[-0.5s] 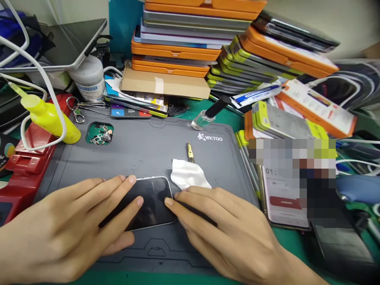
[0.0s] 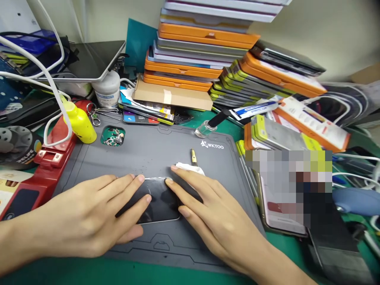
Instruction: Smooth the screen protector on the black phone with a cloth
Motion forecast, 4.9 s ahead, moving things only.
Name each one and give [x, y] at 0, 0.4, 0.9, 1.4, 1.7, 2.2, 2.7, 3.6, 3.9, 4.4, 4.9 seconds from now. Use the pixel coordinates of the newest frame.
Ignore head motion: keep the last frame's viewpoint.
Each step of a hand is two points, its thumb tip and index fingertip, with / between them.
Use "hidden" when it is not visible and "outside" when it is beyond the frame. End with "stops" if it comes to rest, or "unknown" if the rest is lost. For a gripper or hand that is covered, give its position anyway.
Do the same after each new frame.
white cleaning cloth: [190, 169] [190, 169] [184, 203] [140, 215] [155, 211] [148, 201] [129, 196] [110, 198] [105, 197] [90, 221] [93, 220]
left hand: [139, 225]/[149, 197] [130, 190]/[141, 183] [120, 158]/[129, 160] [115, 154]/[126, 164] [115, 158]/[127, 167] [117, 162]/[127, 171] [114, 160]/[114, 173] [109, 156]/[100, 169] [107, 152]/[99, 166] [108, 155]/[99, 170] [110, 154]/[100, 169]
right hand: [183, 205]/[167, 183] [188, 202]/[176, 185] [190, 194]/[180, 193] [159, 222]/[138, 210] [177, 212]/[153, 203] [167, 208]/[143, 199] [151, 208]/[127, 197] [122, 214]/[113, 200] [114, 212]/[108, 194] [104, 238]/[98, 215] [113, 237]/[102, 218]

